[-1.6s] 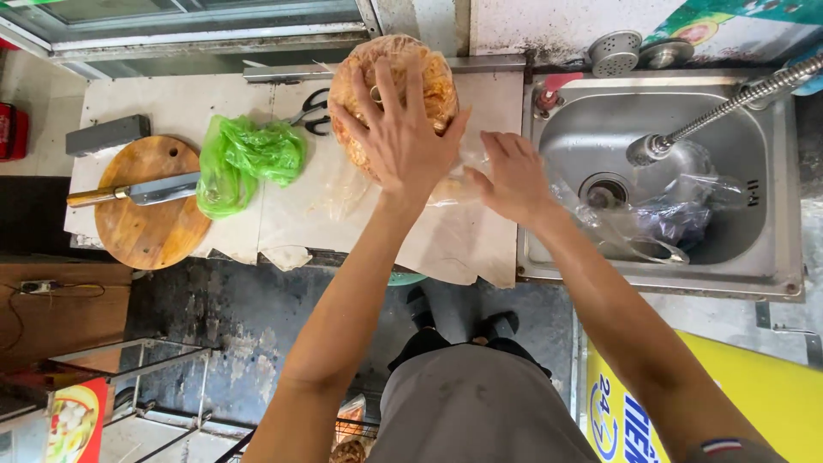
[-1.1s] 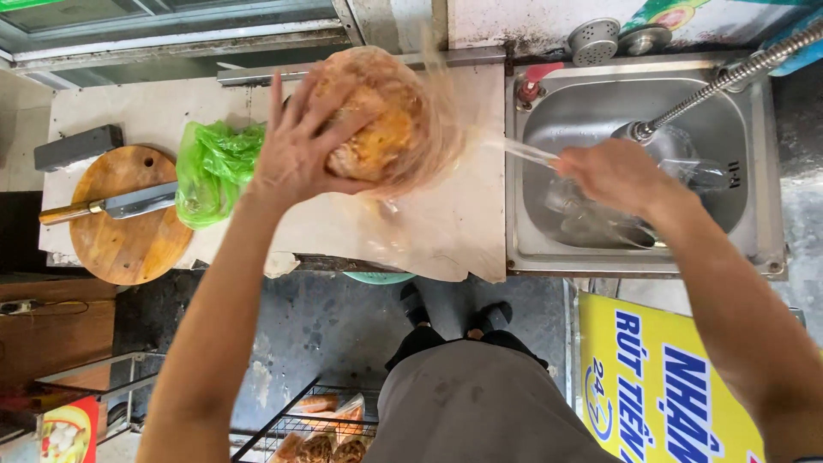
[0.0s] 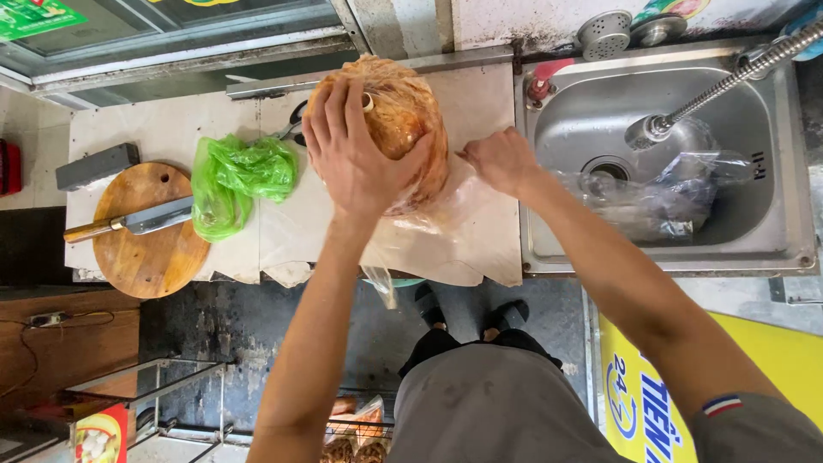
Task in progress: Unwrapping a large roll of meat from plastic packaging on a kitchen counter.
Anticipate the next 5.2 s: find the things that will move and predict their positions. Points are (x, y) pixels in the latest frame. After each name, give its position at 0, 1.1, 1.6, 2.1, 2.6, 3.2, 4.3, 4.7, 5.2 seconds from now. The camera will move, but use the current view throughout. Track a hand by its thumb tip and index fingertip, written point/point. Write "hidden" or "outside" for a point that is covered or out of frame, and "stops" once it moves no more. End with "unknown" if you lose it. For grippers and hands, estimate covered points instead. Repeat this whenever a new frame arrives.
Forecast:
large roll of marinated meat: (381, 135) (366, 164) (370, 159) (355, 146) (345, 128) (350, 127) (274, 173) (254, 176) (270, 176)
clear plastic wrap: (444, 199) (461, 190) (461, 174) (442, 185) (414, 193) (455, 203) (471, 108) (474, 110) (453, 120)
left hand: (423, 137)/(354, 79) (402, 228)/(391, 180) (395, 233)/(393, 183) (405, 174)/(357, 111) (315, 95)/(294, 45) (291, 66)/(285, 61) (265, 232)/(231, 194) (228, 184)/(187, 180) (221, 188)/(227, 185)
right hand: (465, 156)/(471, 159) (501, 200)/(505, 200) (497, 189)/(495, 180) (445, 201)/(450, 200) (450, 183)/(451, 185) (520, 174)/(518, 168) (539, 140)/(519, 138) (499, 165)/(493, 152) (309, 134)/(324, 161)

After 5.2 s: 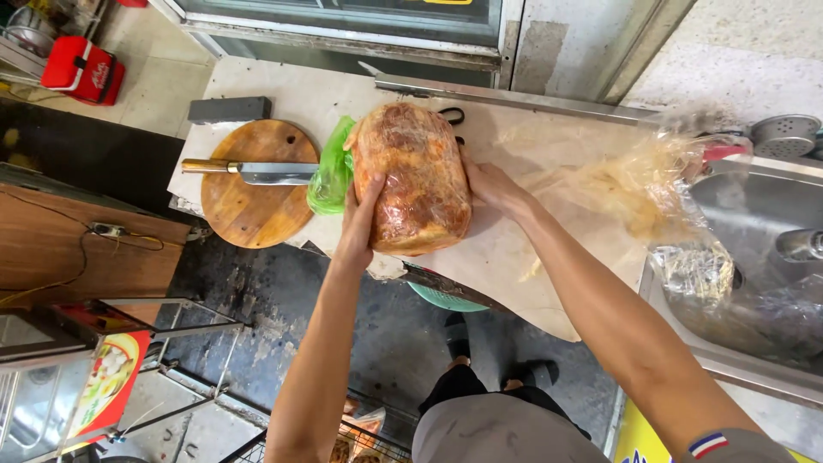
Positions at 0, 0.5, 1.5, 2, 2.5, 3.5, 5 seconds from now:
large roll of marinated meat: (410, 177) (521, 188) (546, 178) (578, 156) (577, 148) (566, 140) (580, 117)
clear plastic wrap: (637, 193) (637, 193) (637, 193) (672, 275) outside (750, 292) (720, 316)
left hand: (377, 179)/(364, 172) (461, 198)/(464, 170) (461, 176)/(482, 156) (617, 190)/(595, 123) (549, 176)/(520, 85) (607, 188)/(607, 114) (640, 116)/(617, 30)
right hand: (463, 151)/(456, 178) (584, 203)/(589, 176) (570, 267)/(609, 225) (654, 290)/(650, 281) outside (641, 237)/(660, 207) (631, 275)/(651, 307)

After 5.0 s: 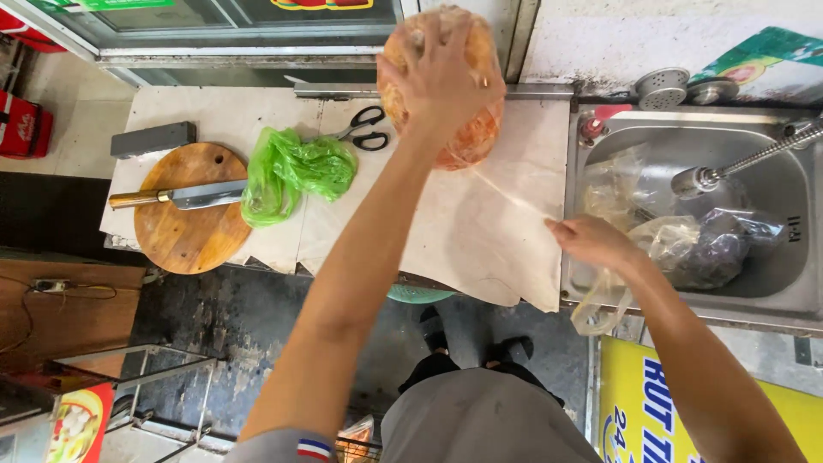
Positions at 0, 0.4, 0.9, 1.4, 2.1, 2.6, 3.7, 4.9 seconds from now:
large roll of marinated meat: (444, 90) (445, 88) (491, 110) (491, 110) (489, 103) (466, 126) (466, 126) (472, 99)
clear plastic wrap: (624, 251) (624, 265) (719, 246) (744, 193) (633, 85) (631, 119) (656, 213) (630, 237)
left hand: (504, 82)/(463, 8) (487, 43)/(442, 2) (575, 173)/(579, 125) (569, 138)/(573, 139) (550, 118)/(473, 62) (422, 159)/(448, 84) (366, 67)/(367, 101) (488, 81)/(490, 27)
right hand: (543, 229)/(566, 256) (582, 269)/(594, 297) outside unknown

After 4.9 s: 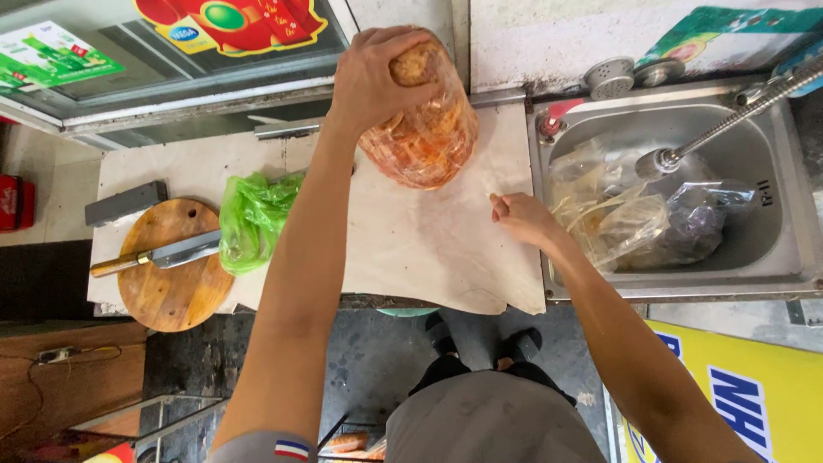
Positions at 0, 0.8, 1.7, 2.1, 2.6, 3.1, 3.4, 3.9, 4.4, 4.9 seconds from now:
large roll of marinated meat: (414, 111) (428, 109) (463, 116) (455, 112) (426, 121) (426, 121) (426, 121) (426, 121) (402, 132) (417, 132)
clear plastic wrap: (598, 219) (591, 216) (597, 213) (597, 216) (632, 199) (470, 73) (536, 182) (541, 218) (579, 216) (596, 219)
left hand: (431, 90)/(423, 39) (486, 94)/(484, 40) (505, 149)/(512, 78) (506, 133)/(502, 66) (533, 140)/(536, 128) outside (332, 149)/(343, 168) (495, 271)/(486, 275) (454, 106)/(434, 68) (429, 113)/(417, 79)
right hand: (493, 200)/(499, 223) (538, 253)/(560, 280) (482, 201)/(498, 195) (517, 216)/(528, 238) (702, 185)/(696, 211) (464, 108)/(461, 103) (435, 151)/(438, 149) (413, 150)/(398, 172) (496, 185)/(502, 215) (599, 223)/(586, 216)

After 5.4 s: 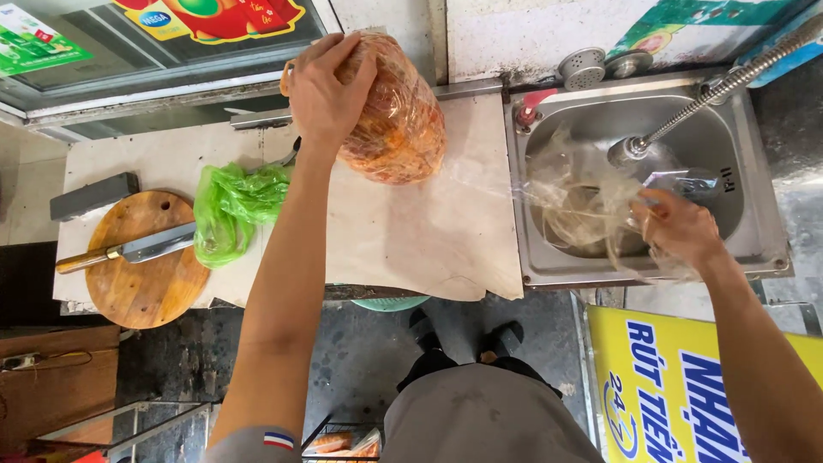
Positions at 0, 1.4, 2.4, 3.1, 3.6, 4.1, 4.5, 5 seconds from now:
large roll of marinated meat: (383, 109) (370, 93) (415, 101) (425, 113) (409, 188) stops
clear plastic wrap: (585, 203) (569, 188) (573, 199) (586, 212) (595, 225) (616, 184) (553, 191) (561, 120)
left hand: (369, 57)/(353, 37) (362, 32)/(354, 25) (420, 147)/(433, 62) (466, 91)/(449, 19) (538, 127)/(520, 85) (493, 127)/(490, 152) outside (444, 123)/(434, 125)
right hand: (645, 216)/(647, 200) (448, 185)/(464, 138) (470, 206)/(463, 180) (466, 251)/(459, 226) (637, 245)/(605, 241) (701, 130)/(666, 122) (497, 100)/(492, 96) outside/(562, 12)

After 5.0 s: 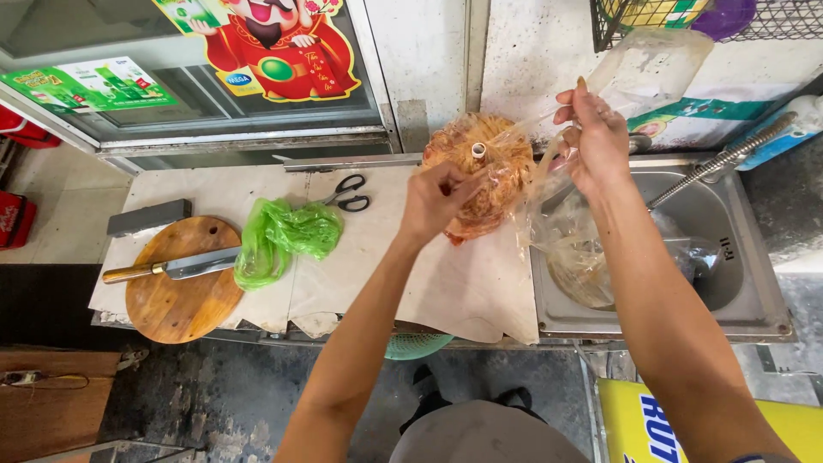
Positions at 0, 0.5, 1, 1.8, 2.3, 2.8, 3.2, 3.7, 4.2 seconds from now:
large roll of marinated meat: (477, 175) (477, 175) (466, 173) (457, 165) (480, 158) (491, 173) stops
clear plastic wrap: (566, 180) (608, 234) (593, 256) (597, 258) (610, 250) (604, 257) (617, 222) (586, 221) (624, 234)
left hand: (469, 179)/(461, 181) (367, 128)/(361, 127) (447, 222)/(433, 147) (489, 144)/(456, 107) (508, 152)/(488, 105) (546, 195)/(542, 163) (489, 173)/(478, 195) (567, 131)/(555, 95) (472, 209)/(487, 160)
right hand: (585, 87)/(565, 103) (701, 186)/(694, 190) (617, 247)/(656, 255) (504, 245)/(506, 264) (516, 279)/(520, 308) (662, 283)/(662, 308) (686, 191)/(671, 195) (589, 99)/(566, 110) (754, 187)/(729, 199)

